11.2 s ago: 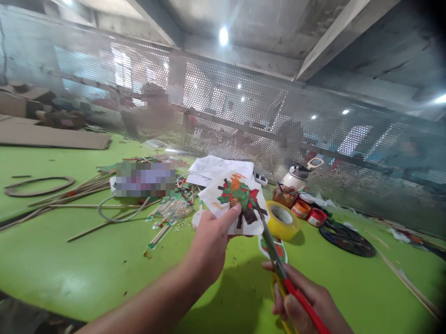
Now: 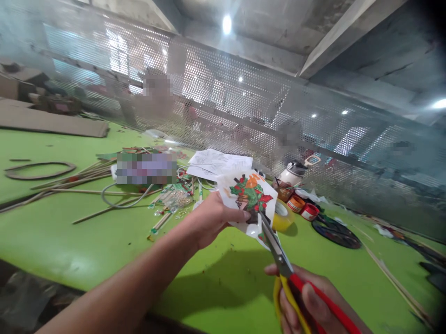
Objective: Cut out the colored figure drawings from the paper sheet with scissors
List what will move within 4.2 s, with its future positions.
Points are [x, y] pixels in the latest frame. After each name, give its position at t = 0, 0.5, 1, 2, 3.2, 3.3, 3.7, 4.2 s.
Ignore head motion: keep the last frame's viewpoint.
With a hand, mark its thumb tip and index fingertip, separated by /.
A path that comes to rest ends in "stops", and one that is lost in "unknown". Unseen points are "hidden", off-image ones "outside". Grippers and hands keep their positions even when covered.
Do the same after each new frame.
paper sheet with colored figure drawing: [249, 199] [255, 204] [257, 203] [253, 201] [255, 203] [256, 204] [262, 208] [266, 211]
scissors with red and yellow handles: hidden hidden [299, 286] [284, 268] [284, 271] [286, 273] [293, 280] hidden
left hand: [255, 219]/[255, 206] [262, 228]/[263, 213] [270, 229]/[269, 210] [267, 224]/[262, 206] [271, 226]/[268, 210] [271, 227]/[269, 212] [273, 234]/[271, 220] [274, 237]/[272, 230]

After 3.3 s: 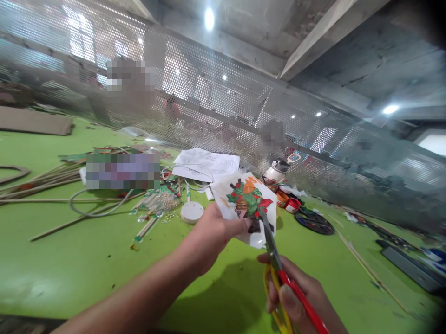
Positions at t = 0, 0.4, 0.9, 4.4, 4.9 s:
paper sheet with colored figure drawing: [247, 202] [253, 206] [257, 208] [254, 209] [258, 202]
scissors with red and yellow handles: [277, 264] [283, 270] hidden hidden [293, 266]
left hand: [262, 223]/[260, 209] [265, 229]/[262, 216] [265, 232]/[263, 226] [261, 215]/[258, 213] [264, 221]/[263, 219]
right hand: [279, 279]/[256, 263] [289, 287]/[262, 270] unknown

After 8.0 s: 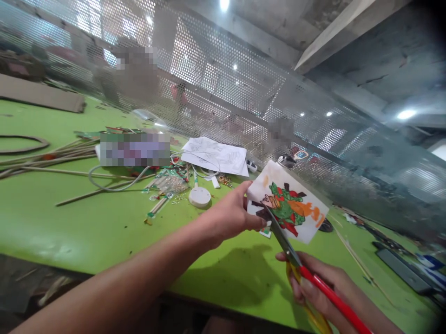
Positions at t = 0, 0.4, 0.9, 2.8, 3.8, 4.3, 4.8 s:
paper sheet with colored figure drawing: [286, 202] [287, 206] [287, 206] [289, 205] [288, 202] [268, 187] [261, 189]
scissors with red and yellow handles: hidden [294, 259] [294, 259] [291, 258] [297, 268] [299, 266] [301, 265]
left hand: [272, 227]/[268, 196] [274, 230]/[271, 197] [272, 229]/[270, 197] [269, 238]/[272, 200] [271, 207]/[267, 208] [262, 194]/[259, 191] [258, 193]/[257, 190]

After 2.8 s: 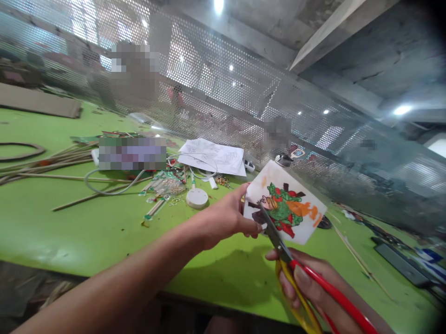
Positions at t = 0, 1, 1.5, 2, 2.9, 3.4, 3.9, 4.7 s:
paper sheet with colored figure drawing: [283, 203] [281, 200] [262, 187] [256, 188] [255, 204] [266, 197] [277, 199] [265, 204]
scissors with red and yellow handles: [286, 255] [292, 265] [294, 263] [296, 262] [286, 233] [323, 235] [323, 218] hidden
left hand: [263, 236]/[267, 199] [265, 206]/[262, 207] [256, 193]/[254, 190] [252, 193]/[252, 189] [254, 207]/[258, 205] [261, 200]/[262, 195] [266, 207]/[270, 200] [272, 217]/[275, 215]
right hand: [294, 262]/[268, 261] [305, 278]/[269, 272] unknown

